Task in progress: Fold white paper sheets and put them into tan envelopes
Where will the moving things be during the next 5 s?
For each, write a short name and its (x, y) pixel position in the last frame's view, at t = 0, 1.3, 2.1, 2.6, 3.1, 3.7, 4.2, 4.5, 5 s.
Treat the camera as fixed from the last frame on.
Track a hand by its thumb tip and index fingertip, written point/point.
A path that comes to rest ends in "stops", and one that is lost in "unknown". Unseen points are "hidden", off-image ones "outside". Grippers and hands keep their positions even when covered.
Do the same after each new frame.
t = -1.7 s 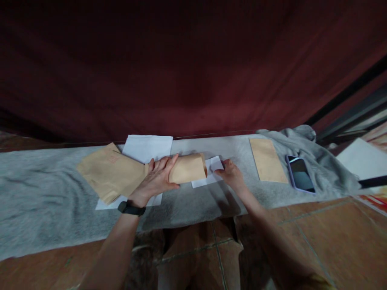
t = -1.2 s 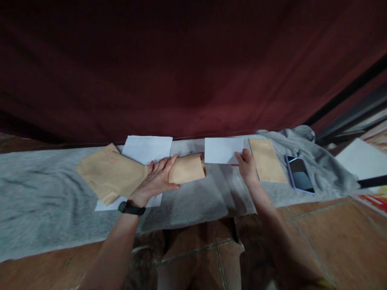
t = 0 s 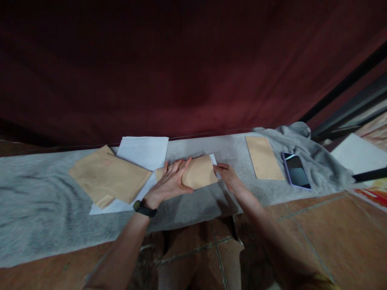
tan envelope: (190, 174) (191, 176) (195, 170) (193, 158) (198, 161) (200, 167) stops
left hand: (192, 189)/(190, 158) (194, 193)/(196, 161) (191, 171)/(189, 154) (203, 176)/(200, 173) (200, 185)/(198, 176) (193, 184)/(189, 174) (200, 191)/(205, 188) (202, 176)/(205, 166) (202, 162)/(204, 151)
right hand: (212, 166)/(212, 170) (213, 173)/(211, 173) (215, 170)/(213, 169) (213, 172)/(213, 167) (214, 183)/(212, 171) (211, 192)/(205, 174) (210, 184)/(204, 175) (209, 176)/(204, 166) (206, 166)/(202, 156)

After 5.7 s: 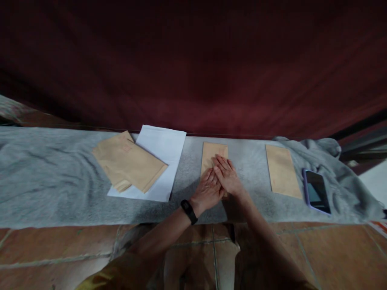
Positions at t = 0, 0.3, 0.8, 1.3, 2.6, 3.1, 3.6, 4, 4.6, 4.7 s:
left hand: (225, 190)/(226, 175) (227, 194)/(225, 178) (228, 197)/(226, 181) (215, 181)/(220, 185) (213, 182)/(213, 168) (212, 194)/(216, 176) (208, 194)/(215, 184) (209, 195)/(215, 186) stops
right hand: (215, 169)/(212, 159) (212, 160)/(212, 151) (213, 162)/(213, 153) (218, 176)/(214, 165) (225, 182)/(226, 168) (220, 195)/(219, 174) (223, 197)/(220, 176) (224, 196)/(221, 178) (224, 195)/(220, 181) (224, 195)/(219, 181)

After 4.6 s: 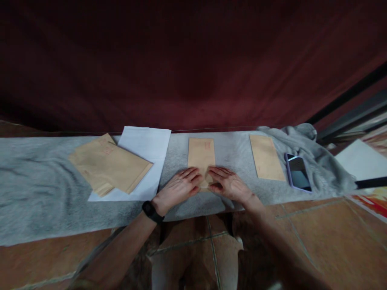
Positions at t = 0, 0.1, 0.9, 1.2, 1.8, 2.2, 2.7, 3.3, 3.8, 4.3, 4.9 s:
left hand: (198, 188)/(203, 180) (198, 188)/(203, 181) (202, 185)/(206, 173) (201, 181)/(204, 168) (202, 168)/(206, 159) (215, 162)/(215, 152) (207, 154)/(203, 143) (205, 172)/(207, 159) (210, 187)/(210, 171) (214, 190)/(212, 174) (206, 182)/(207, 169)
right hand: (212, 187)/(206, 174) (212, 187)/(206, 174) (213, 183)/(207, 171) (205, 184)/(203, 170) (195, 200)/(194, 184) (190, 206)/(191, 187) (189, 206)/(191, 185) (213, 176)/(206, 168) (203, 168)/(198, 161) (202, 154)/(205, 144) (210, 155)/(213, 146)

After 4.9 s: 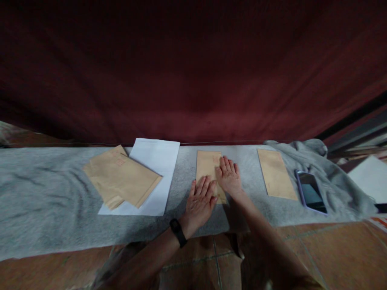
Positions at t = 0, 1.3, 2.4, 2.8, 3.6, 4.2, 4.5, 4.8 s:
tan envelope: (211, 176) (210, 174) (213, 160) (214, 173) stops
right hand: (219, 169)/(221, 159) (214, 182)/(217, 169) (225, 176)/(213, 170) (231, 176)/(232, 167) (212, 205)/(208, 212) (212, 208)/(210, 216) stops

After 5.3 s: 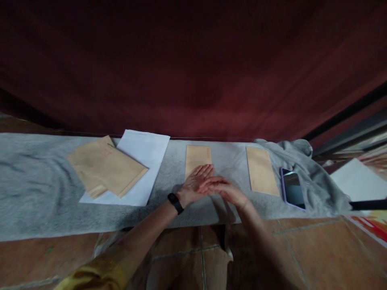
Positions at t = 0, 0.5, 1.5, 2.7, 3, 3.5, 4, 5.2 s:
left hand: (211, 185)/(215, 172) (217, 206)/(218, 186) (217, 227)/(219, 204) (201, 186)/(204, 176) (196, 175)/(197, 163) (197, 167)/(197, 157) (195, 165)/(190, 155) (194, 170)/(191, 158)
right hand: (208, 187)/(201, 190) (212, 171)/(208, 170) (197, 170)/(199, 159) (206, 165)/(210, 155) (199, 169)/(200, 158) (201, 168)/(204, 158) (206, 169)/(211, 158) (206, 172)/(209, 161)

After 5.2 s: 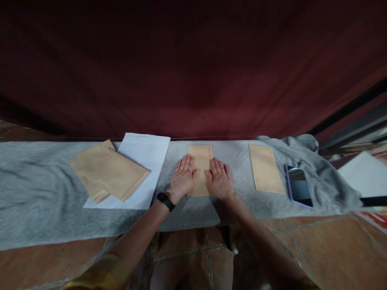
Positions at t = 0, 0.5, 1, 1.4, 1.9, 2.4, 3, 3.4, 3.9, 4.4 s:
left hand: (196, 171)/(192, 159) (197, 169)/(192, 158) (197, 182)/(196, 169) (198, 190)/(199, 178) (200, 192)/(201, 179) (198, 194)/(199, 180) (215, 168)/(213, 157) (213, 170)/(215, 160) (206, 202)/(203, 186) (202, 203)/(192, 187)
right hand: (208, 172)/(211, 160) (208, 172)/(211, 160) (208, 172)/(212, 161) (208, 172)/(211, 161) (208, 172)/(211, 161) (203, 190)/(202, 177) (213, 193)/(211, 180) (213, 193)/(211, 179) (204, 181)/(198, 171) (218, 183)/(219, 171)

